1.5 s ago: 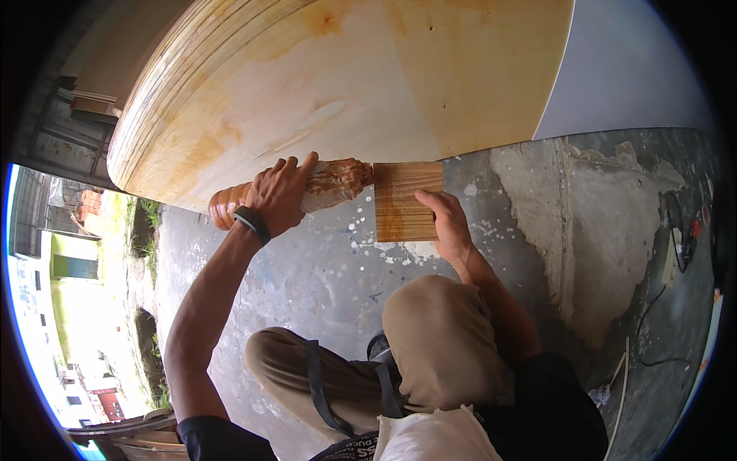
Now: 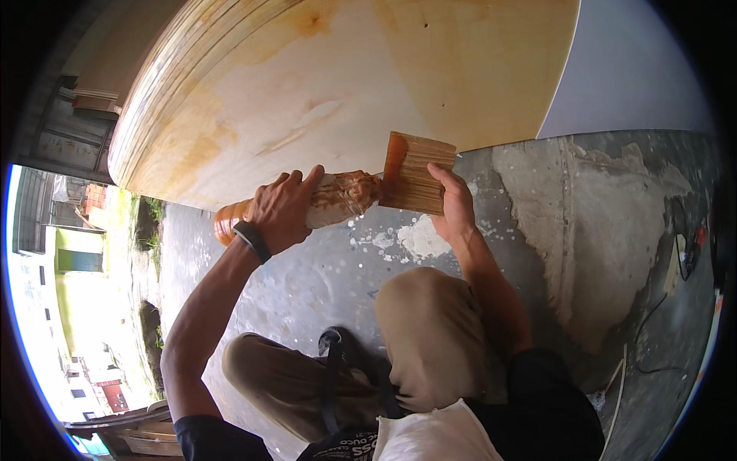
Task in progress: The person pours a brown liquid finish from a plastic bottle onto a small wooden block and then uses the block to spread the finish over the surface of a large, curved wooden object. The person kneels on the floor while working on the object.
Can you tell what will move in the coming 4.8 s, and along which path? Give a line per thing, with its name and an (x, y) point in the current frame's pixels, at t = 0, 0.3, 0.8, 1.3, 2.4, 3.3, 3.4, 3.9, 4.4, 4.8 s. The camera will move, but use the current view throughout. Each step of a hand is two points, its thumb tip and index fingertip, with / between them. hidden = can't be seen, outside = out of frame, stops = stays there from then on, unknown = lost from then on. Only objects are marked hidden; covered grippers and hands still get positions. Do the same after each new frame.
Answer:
plastic bottle of brown finish: (299, 206) (305, 194) (311, 185) (291, 210) (242, 225) (240, 224) (240, 224) (242, 226) (248, 233) (257, 231)
small flat wood-grain spreader block: (417, 174) (411, 179) (404, 187) (532, 83) (325, 204) (325, 212) (326, 212) (327, 208) (337, 190) (330, 200)
left hand: (304, 223)/(316, 175) (307, 214)/(314, 164) (314, 206)/(315, 154) (301, 219)/(285, 185) (247, 221)/(249, 192) (247, 219)/(253, 193) (247, 218)/(253, 192) (250, 221)/(255, 194) (258, 232)/(260, 201) (268, 242)/(258, 201)
right hand: (434, 165)/(422, 162) (430, 169)/(418, 167) (422, 175)/(409, 171) (505, 95)/(527, 85) (336, 200)/(332, 200) (335, 205)/(333, 204) (335, 204)/(333, 204) (336, 202)/(333, 201) (348, 186)/(344, 182) (341, 193)/(337, 190)

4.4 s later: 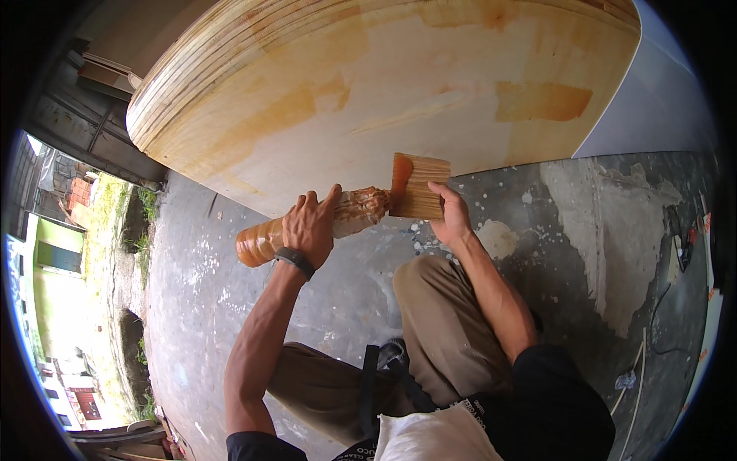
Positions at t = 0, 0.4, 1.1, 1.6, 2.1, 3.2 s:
plastic bottle of brown finish: (313, 225) (322, 224) (322, 217) (283, 242) (283, 251) (286, 254)
small flat wood-grain spreader block: (419, 187) (416, 195) (478, 153) (400, 71) (340, 192) (332, 201)
left hand: (323, 225)/(336, 187) (334, 238)/(329, 188) (332, 227)/(313, 188) (296, 237)/(271, 220) (298, 248)/(274, 228) (301, 251)/(278, 228)
right hand: (434, 183)/(425, 180) (432, 188)/(422, 186) (501, 156)/(493, 144) (389, 99)/(401, 66) (362, 201)/(355, 188) (338, 201)/(349, 210)

